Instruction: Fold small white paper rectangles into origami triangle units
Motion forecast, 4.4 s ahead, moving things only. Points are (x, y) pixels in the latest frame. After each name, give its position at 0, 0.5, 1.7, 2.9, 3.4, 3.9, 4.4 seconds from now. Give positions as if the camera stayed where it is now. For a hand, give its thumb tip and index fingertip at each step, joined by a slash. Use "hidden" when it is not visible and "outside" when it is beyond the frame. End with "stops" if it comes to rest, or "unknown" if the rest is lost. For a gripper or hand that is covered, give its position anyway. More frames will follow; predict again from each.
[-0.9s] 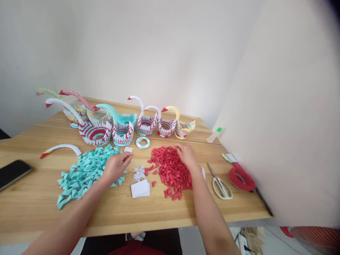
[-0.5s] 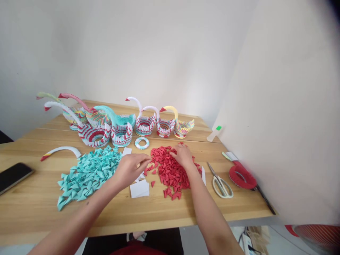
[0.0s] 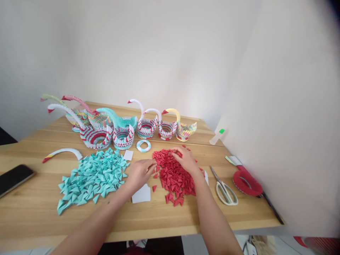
right hand: (173, 154)/(170, 151) (160, 164)/(155, 159) (173, 155)/(170, 155) (160, 163)/(157, 158) (159, 163)/(159, 166) (158, 163)/(157, 163) (188, 159)/(184, 156)

